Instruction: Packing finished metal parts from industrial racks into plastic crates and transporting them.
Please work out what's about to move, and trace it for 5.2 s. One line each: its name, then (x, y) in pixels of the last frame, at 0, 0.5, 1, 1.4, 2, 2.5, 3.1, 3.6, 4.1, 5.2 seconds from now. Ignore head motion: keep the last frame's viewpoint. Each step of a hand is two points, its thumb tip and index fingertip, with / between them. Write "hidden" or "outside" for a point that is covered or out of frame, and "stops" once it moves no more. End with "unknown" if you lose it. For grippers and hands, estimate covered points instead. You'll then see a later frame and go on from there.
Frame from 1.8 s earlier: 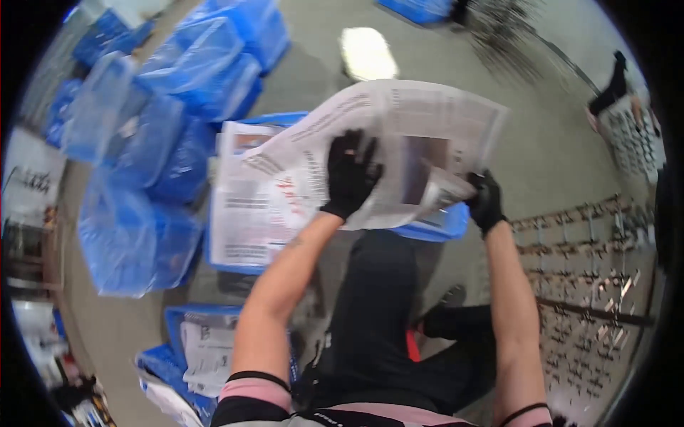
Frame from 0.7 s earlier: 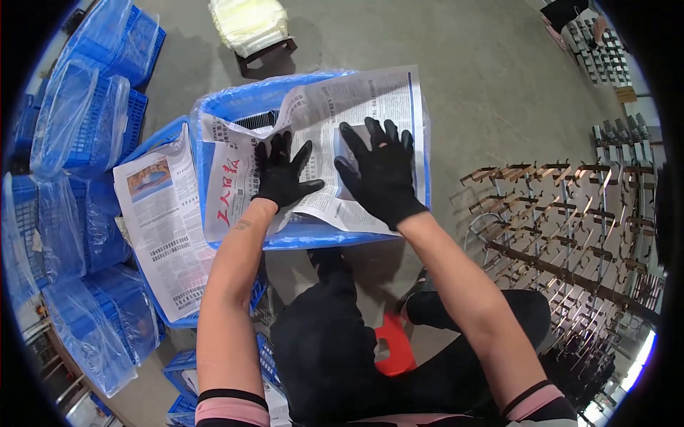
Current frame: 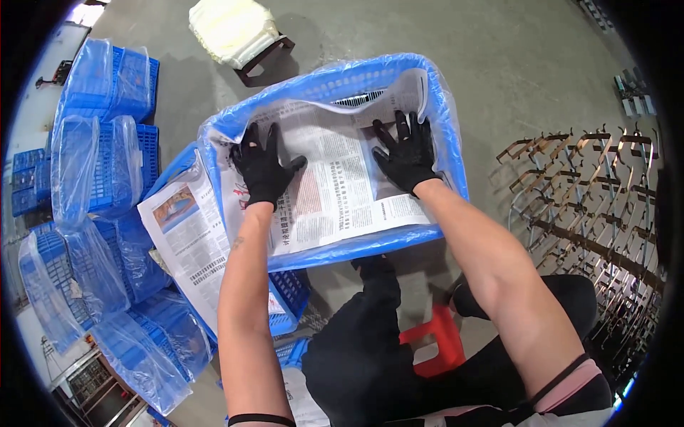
newspaper sheet: (329, 176) (331, 170) (327, 175) (322, 169) (327, 167) (329, 166) (329, 162) (341, 165) (343, 144) (343, 144)
left hand: (297, 158)/(271, 124) (294, 160)/(266, 114) (277, 204)/(267, 143) (292, 242)/(287, 188) (288, 236)/(291, 182) (281, 207)/(279, 158) (264, 158)/(250, 114) (310, 212)/(302, 149) (310, 198)/(303, 141) (385, 270)/(402, 249)
right hand: (378, 149)/(376, 121) (361, 124)/(364, 90) unknown

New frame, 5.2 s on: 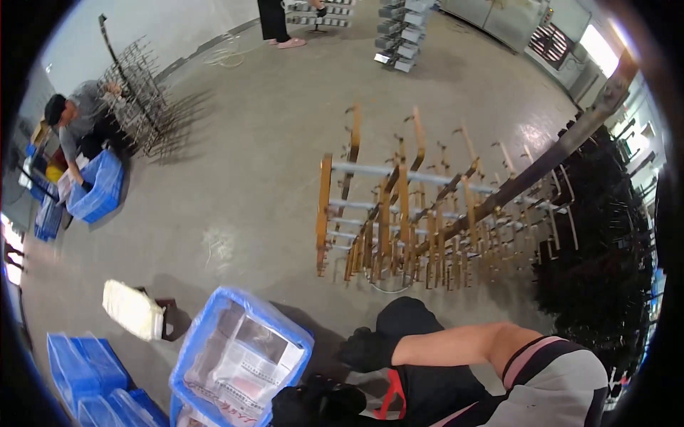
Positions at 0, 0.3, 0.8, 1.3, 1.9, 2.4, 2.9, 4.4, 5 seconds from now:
empty metal rack with copper hook: (438, 224) (438, 224) (438, 224) (421, 231) (505, 228) (564, 283) (577, 344) hidden hidden
left hand: (326, 402)/(325, 385) (330, 390)/(323, 386) (400, 326)/(382, 294) (420, 187)/(420, 189) (538, 178)/(524, 185) (604, 251)/(595, 251) (616, 327)/(612, 330) unknown
right hand: (349, 363)/(342, 356) (359, 365)/(350, 355) (452, 359)/(450, 354) (444, 422)/(441, 425) (353, 422)/(357, 424) (404, 401)/(402, 402) outside outside outside

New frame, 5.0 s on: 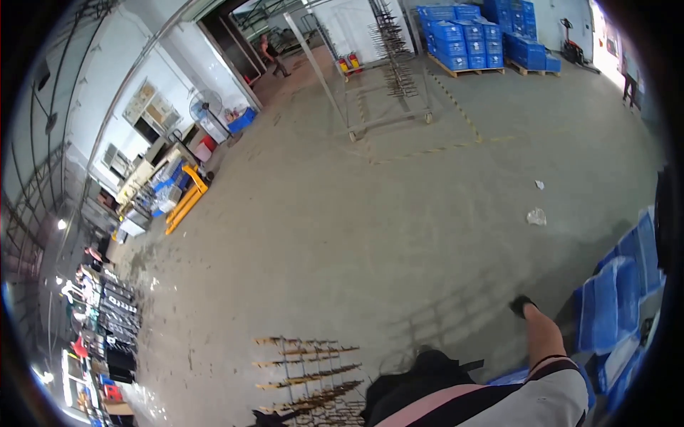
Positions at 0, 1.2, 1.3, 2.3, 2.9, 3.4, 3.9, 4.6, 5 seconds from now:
empty metal rack with copper hook: (310, 390) (336, 141) (339, 136) (379, 80) (371, 52) (376, 50) (370, 46) (370, 46) hidden
left hand: (260, 412)/(268, 415) (309, 104)/(313, 105) (310, 99)/(315, 100) (362, 20)/(366, 22) (363, 0)/(365, 2) (366, 9)/(368, 10) (348, 17)/(349, 13) (410, 133)/(407, 134) (525, 178)/(527, 179)
right hand: (516, 312)/(518, 310) (418, 158)/(423, 163) (417, 155)/(422, 162) (385, 107)/(385, 111) (377, 69)/(376, 69) (383, 91)/(382, 91) (362, 205)/(367, 211) (401, 219)/(402, 221) (376, 233)/(378, 229)

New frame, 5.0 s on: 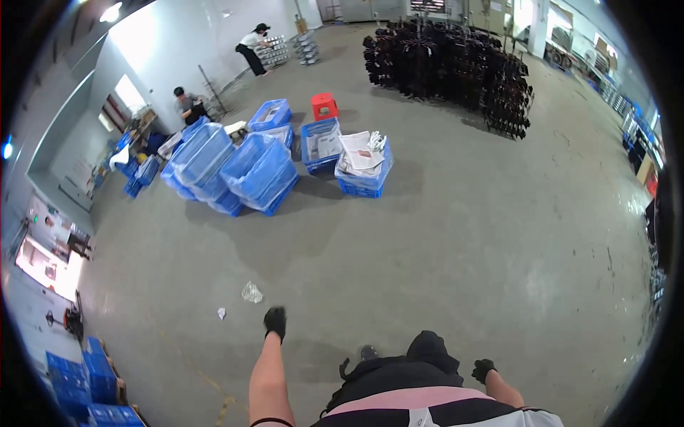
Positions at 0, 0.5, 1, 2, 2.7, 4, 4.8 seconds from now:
left hand: (285, 310)/(283, 308) (374, 258)/(371, 259) (382, 242)/(378, 253) (399, 164)/(403, 173) (366, 91)/(365, 94) (328, 58)/(329, 62) (326, 50)/(329, 51)
right hand: (474, 362)/(471, 366) (488, 301)/(490, 303) (486, 207)/(487, 207) (462, 101)/(463, 102) (442, 107)/(442, 109) (373, 58)/(375, 60) (361, 43)/(363, 45)

